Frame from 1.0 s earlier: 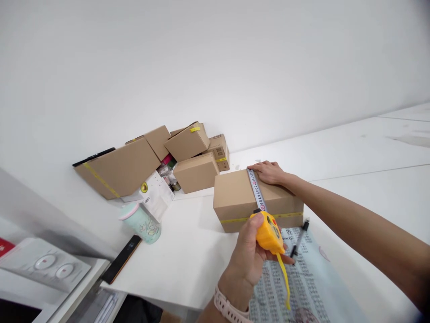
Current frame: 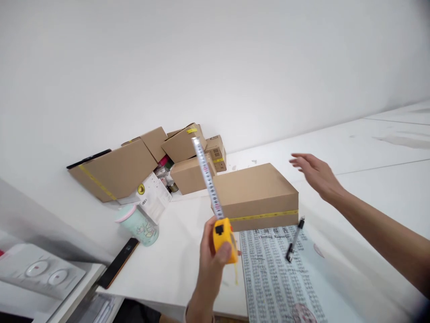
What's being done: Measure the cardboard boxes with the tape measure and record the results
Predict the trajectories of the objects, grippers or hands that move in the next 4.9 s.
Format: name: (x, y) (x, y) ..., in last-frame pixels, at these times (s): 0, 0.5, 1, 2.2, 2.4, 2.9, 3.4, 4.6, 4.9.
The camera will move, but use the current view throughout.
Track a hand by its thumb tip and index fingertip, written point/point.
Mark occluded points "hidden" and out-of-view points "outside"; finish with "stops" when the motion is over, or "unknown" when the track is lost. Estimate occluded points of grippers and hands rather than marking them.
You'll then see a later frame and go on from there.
yellow tape measure: (224, 240) (209, 207) (261, 257) (284, 266) (285, 267) (215, 238) (277, 315) (245, 191) (247, 183)
left hand: (230, 236)/(221, 216) (210, 202)/(210, 195) (272, 262)/(259, 233) (291, 269)/(276, 244) (291, 271)/(276, 245) (217, 235)/(209, 223) outside/(270, 279) (263, 212)/(257, 185) (262, 200)/(257, 177)
right hand: (296, 157)/(289, 155) (283, 169)/(279, 165) (280, 167)/(274, 157) (268, 166)/(251, 161) (269, 166)/(251, 161) (281, 194)/(291, 167) unknown

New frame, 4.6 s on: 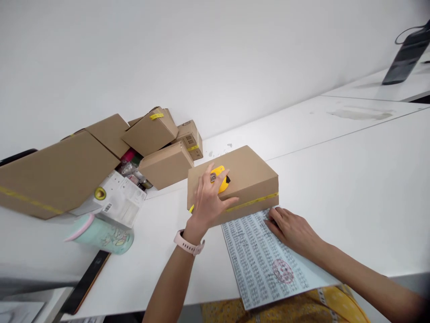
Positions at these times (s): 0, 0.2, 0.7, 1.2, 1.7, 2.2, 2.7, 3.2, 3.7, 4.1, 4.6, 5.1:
yellow tape measure: (218, 179) (220, 171) (224, 166) (220, 169) stops
black and clear pen: hidden hidden hidden (340, 211) (290, 196) (306, 192) (295, 186) stops
left hand: (236, 198)/(228, 172) (235, 185)/(228, 163) (241, 184)/(236, 162) (283, 243)/(265, 205) (288, 244)/(265, 204) (288, 242)/(276, 211) unknown

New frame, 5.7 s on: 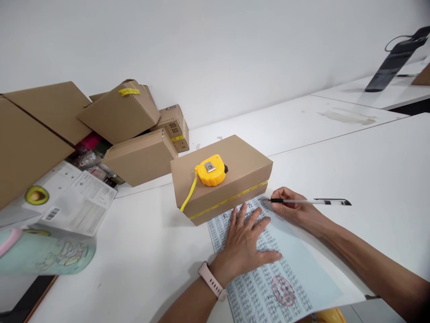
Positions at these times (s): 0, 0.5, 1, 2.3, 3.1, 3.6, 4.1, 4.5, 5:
yellow tape measure: (211, 170) (211, 170) (211, 170) (211, 170) (211, 170) (211, 170) (213, 170) (216, 170) (149, 182)
black and clear pen: (308, 201) (300, 193) (296, 195) (296, 194) (297, 194) (319, 205) (302, 244) stops
right hand: (271, 202)/(275, 203) (271, 205)/(278, 208) (270, 206)/(278, 209) (271, 206)/(278, 209) (272, 206)/(278, 208) (282, 199)/(282, 200) (296, 193)/(288, 180) (259, 157)/(245, 173) (249, 131)/(258, 141)

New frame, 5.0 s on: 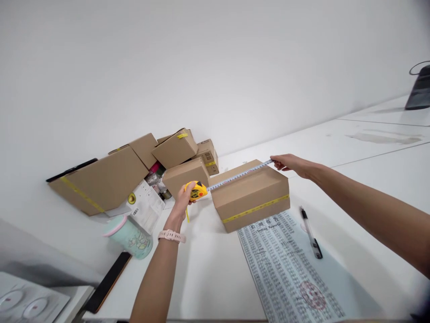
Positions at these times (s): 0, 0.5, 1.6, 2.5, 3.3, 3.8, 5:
yellow tape measure: (197, 190) (198, 194) (231, 249) (293, 224) (214, 239) (208, 205) (276, 244)
cardboard box with yellow tape: (249, 195) (249, 195) (249, 195) (249, 195) (249, 195) (250, 186) (247, 178)
left hand: (197, 179)/(199, 183) (198, 185)/(199, 189) (227, 244)/(232, 225) (278, 202)/(279, 208) (213, 235)/(209, 227) (212, 199)/(208, 194) (279, 240)/(271, 226)
right hand: (267, 156)/(275, 163) (262, 166)/(269, 172) (256, 152)/(262, 159) (231, 170)/(237, 170) (289, 169)/(279, 171) (265, 159)/(267, 157) (252, 156)/(239, 156)

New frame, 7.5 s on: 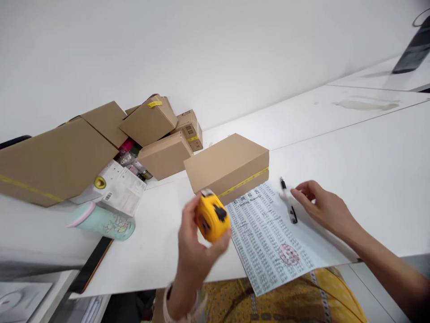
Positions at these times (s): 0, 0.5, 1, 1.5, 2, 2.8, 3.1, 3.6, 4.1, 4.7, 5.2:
yellow tape measure: (212, 216) (204, 162) stops
black and clear pen: (288, 200) (294, 190) (298, 176) (280, 175) (292, 166) (272, 178) stops
left hand: (226, 228)/(201, 196) (226, 175)/(224, 158) (272, 239)/(269, 206) (266, 238)/(266, 206) stops
right hand: (288, 193)/(294, 196) (309, 184)/(296, 181) (294, 182)/(280, 190) (267, 195)/(269, 197) (279, 181)/(285, 187) (264, 195)/(274, 201) stops

